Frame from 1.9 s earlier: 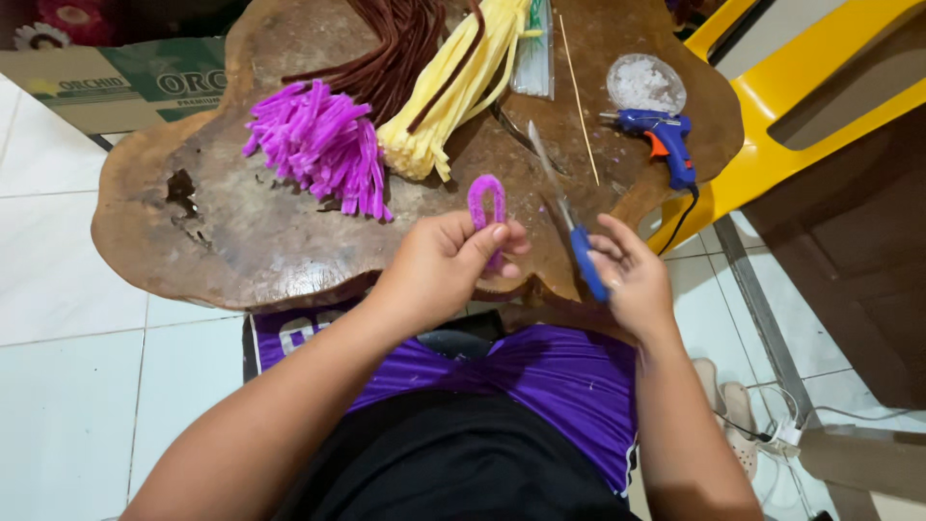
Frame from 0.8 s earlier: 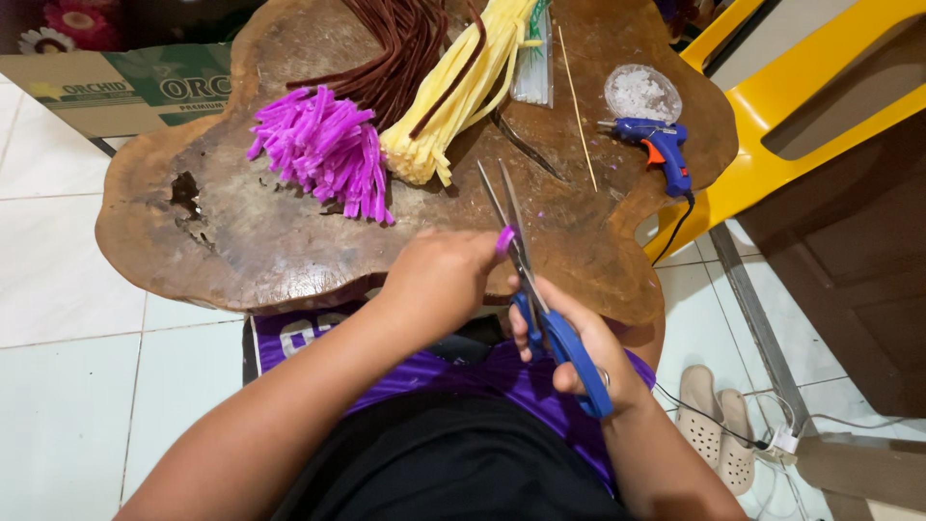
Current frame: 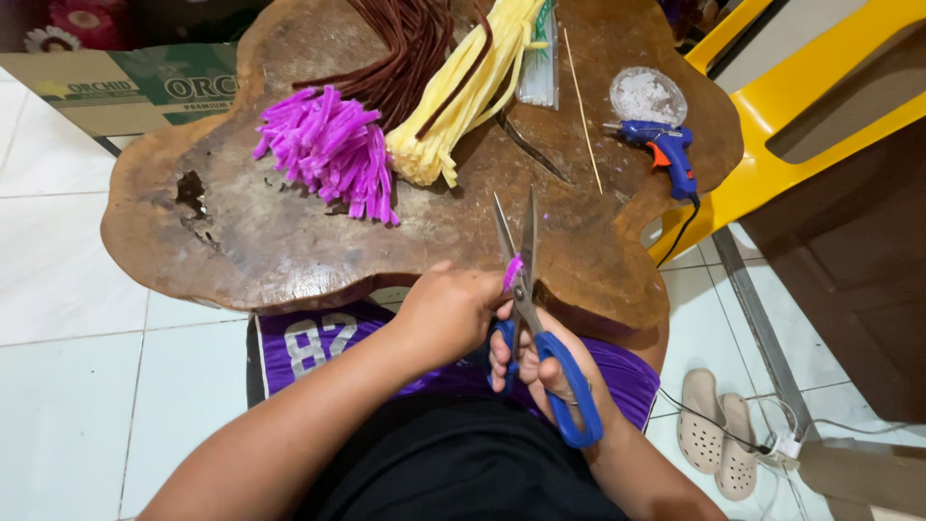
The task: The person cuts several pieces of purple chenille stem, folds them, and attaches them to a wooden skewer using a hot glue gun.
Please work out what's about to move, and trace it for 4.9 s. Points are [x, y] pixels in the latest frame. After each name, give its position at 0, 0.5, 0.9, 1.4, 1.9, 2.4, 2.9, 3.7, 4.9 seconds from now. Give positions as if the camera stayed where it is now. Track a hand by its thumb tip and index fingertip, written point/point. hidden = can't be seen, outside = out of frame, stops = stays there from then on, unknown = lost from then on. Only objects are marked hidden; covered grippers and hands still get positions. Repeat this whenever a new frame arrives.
folded purple chenille piece: [512, 274] [414, 187] hidden hidden hidden hidden hidden hidden hidden
blue-handled scissors: [528, 316] [709, 272] [708, 278] [687, 276] [652, 270] [604, 246] [601, 241] [626, 129] [597, 42]
blue hot glue gun: [664, 145] [664, 145] [664, 145] [664, 145] [664, 145] [664, 145] [664, 145] [664, 145] [684, 164]
left hand: [487, 311]/[495, 311] [411, 230]/[410, 200] [368, 144]/[374, 131] [381, 150]/[374, 123] [403, 156]/[403, 109] [527, 442]/[551, 406] [499, 397]/[504, 372] [499, 243]/[511, 240] [392, 380]/[409, 355]
right hand: [548, 368]/[497, 315] [684, 335]/[673, 262] [684, 330]/[677, 263] [664, 319]/[671, 255] [628, 316]/[654, 259] [601, 272]/[624, 243] [588, 308]/[610, 263] [679, 183]/[652, 152] [690, 184]/[691, 181]

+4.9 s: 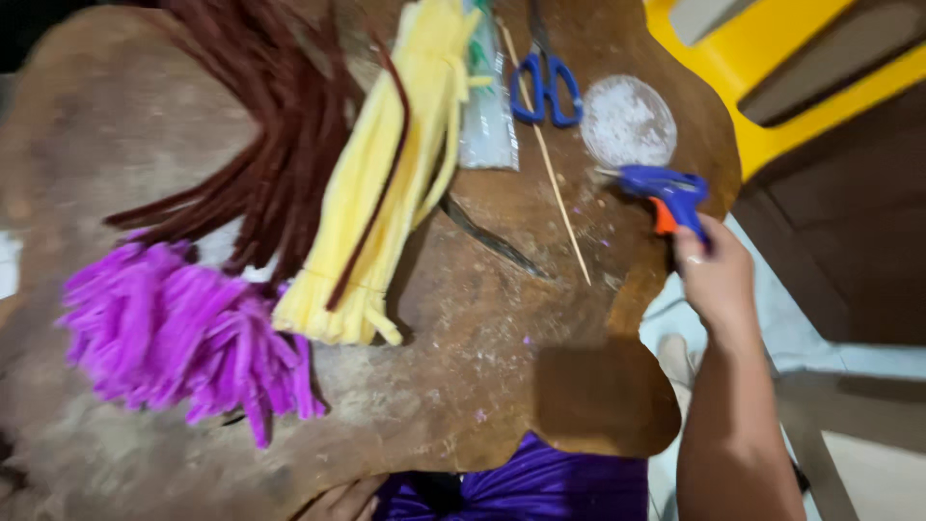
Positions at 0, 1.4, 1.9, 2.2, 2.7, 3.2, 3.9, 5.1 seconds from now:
blue hot glue gun: [670, 195] [646, 219] [659, 212] [659, 218] [660, 218] [656, 221] stops
clear bag of glue sticks: [488, 94] [487, 31] [606, 134] [684, 199] [657, 78] [517, 77] [511, 64] [497, 60]
left hand: [367, 501]/[381, 470] [494, 134]/[494, 105] [605, 199]/[545, 91] [638, 214]/[648, 178] [591, 81]/[611, 53] [480, 81]/[516, 65] [490, 139]/[506, 138] [475, 146]/[467, 143]
right hand: [684, 234]/[682, 221] [661, 261]/[662, 233] [666, 257]/[665, 232] [663, 258]/[666, 231] stops

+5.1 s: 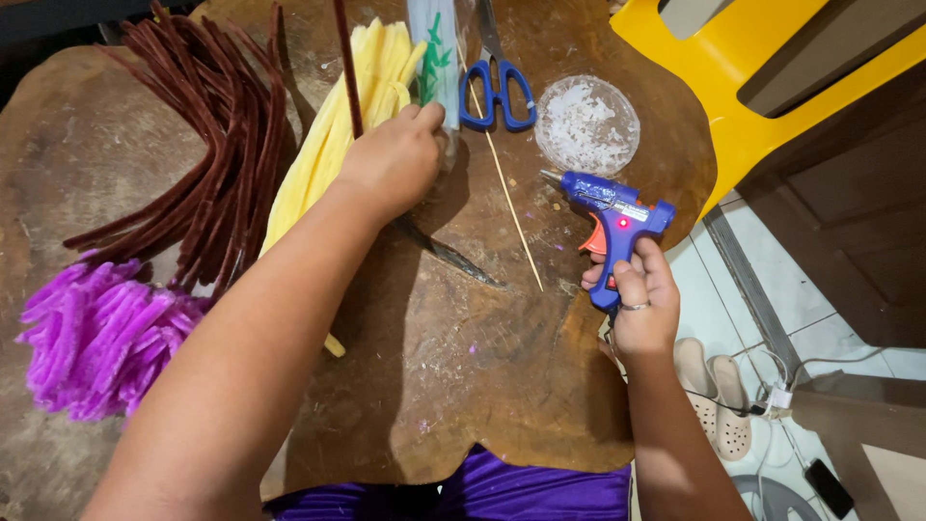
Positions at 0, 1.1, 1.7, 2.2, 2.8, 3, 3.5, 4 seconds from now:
blue hot glue gun: [618, 220] [619, 218] [706, 263] [754, 427] [799, 511] [730, 476] [703, 464] outside
clear bag of glue sticks: [435, 65] [432, 93] stops
translucent glue stick: hidden [432, 167] [426, 313] [419, 305] [435, 352] [565, 496] outside outside
left hand: [425, 152]/[419, 149] [440, 213]/[440, 208] [406, 429]/[398, 412] [388, 348]/[374, 343] [411, 384]/[396, 376] outside/[526, 520] outside outside
right hand: [622, 266]/[631, 237] [624, 265]/[634, 235] [658, 300]/[684, 265] [733, 475]/[710, 451] outside/[700, 484] [704, 515]/[635, 444] [636, 484]/[661, 427] outside

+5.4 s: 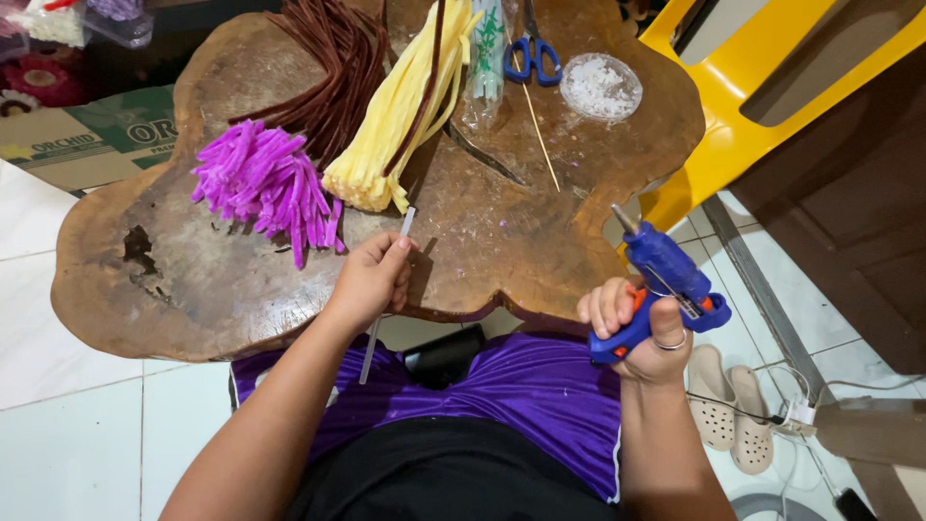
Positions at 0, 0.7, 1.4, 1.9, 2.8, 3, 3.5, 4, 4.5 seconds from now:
blue hot glue gun: [666, 287] [651, 281] [639, 290] [611, 219] [635, 157] [629, 160] [625, 150] [632, 157] [632, 157]
translucent glue stick: [386, 295] [385, 297] [384, 298] [383, 297] [380, 299] [380, 299] [381, 296] [402, 288] [461, 335]
left hand: [402, 240]/[416, 249] [402, 241]/[418, 251] [402, 243]/[417, 251] [402, 242]/[416, 249] [401, 244]/[415, 249] [402, 246]/[414, 251] [400, 244]/[413, 248] [417, 255]/[428, 252] [461, 336]/[475, 332]
right hand: [676, 301]/[626, 323] [610, 289]/[611, 278] [596, 292]/[601, 282] [589, 244]/[622, 204] [643, 167]/[633, 176] [640, 165]/[637, 172] [626, 159]/[673, 144] [525, 192]/[532, 186] [514, 284]/[514, 290]

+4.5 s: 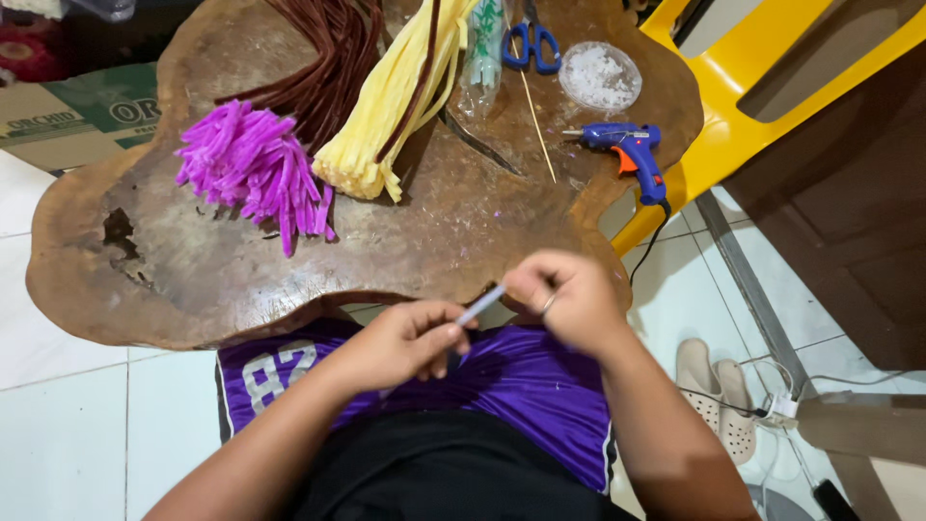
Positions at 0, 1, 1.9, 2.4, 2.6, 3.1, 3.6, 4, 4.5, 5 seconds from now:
translucent glue stick: [453, 327] [494, 128] [493, 148] stops
left hand: [454, 328]/[468, 324] [493, 200]/[495, 164] [462, 256]/[472, 234] [461, 261]/[470, 239] [461, 260]/[468, 238] [465, 253]/[480, 234] [488, 256]/[513, 233] [384, 274]/[402, 262] [434, 253]/[465, 239] [405, 299]/[434, 286]
right hand: [508, 276]/[508, 282] [668, 236]/[670, 224] [610, 262]/[593, 263] [674, 266]/[651, 274] [708, 254]/[680, 264] [579, 260]/[568, 261] [744, 297]/[722, 294] [697, 318]/[685, 310] [651, 263]/[646, 249] [537, 219]/[535, 198]

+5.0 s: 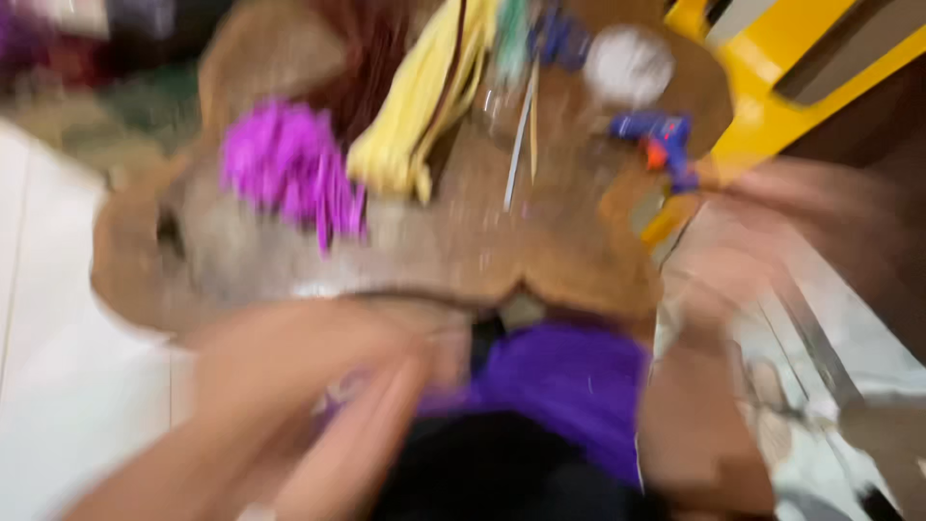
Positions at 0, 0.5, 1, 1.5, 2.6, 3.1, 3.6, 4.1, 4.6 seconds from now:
wooden skewer: [534, 116] [554, 99] [595, 182] [586, 184] [588, 180] [588, 175] [579, 150] [585, 176] [591, 191]
bundle of yellow chenille stems: [424, 93] [424, 93] [424, 93] [424, 93] [449, 59] outside [447, 47] [410, 74] [434, 83]
single brown chenille stem: [453, 69] [453, 69] [461, 46] hidden hidden hidden hidden hidden hidden
left hand: [450, 288]/[478, 275] [418, 186]/[415, 183] [415, 128]/[406, 129] [383, 97]/[368, 84] [439, 124]/[402, 82] [444, 65]/[402, 11] [526, 113]/[504, 43] [453, 81]/[431, 47] [466, 94]/[454, 88]
right hand: [576, 206]/[574, 184] [554, 174]/[571, 176] [623, 287]/[629, 286] [632, 290]/[628, 283] [620, 278]/[622, 261] [618, 268]/[623, 261] [535, 205]/[525, 180] [542, 265]/[558, 264] [517, 260]/[514, 270]

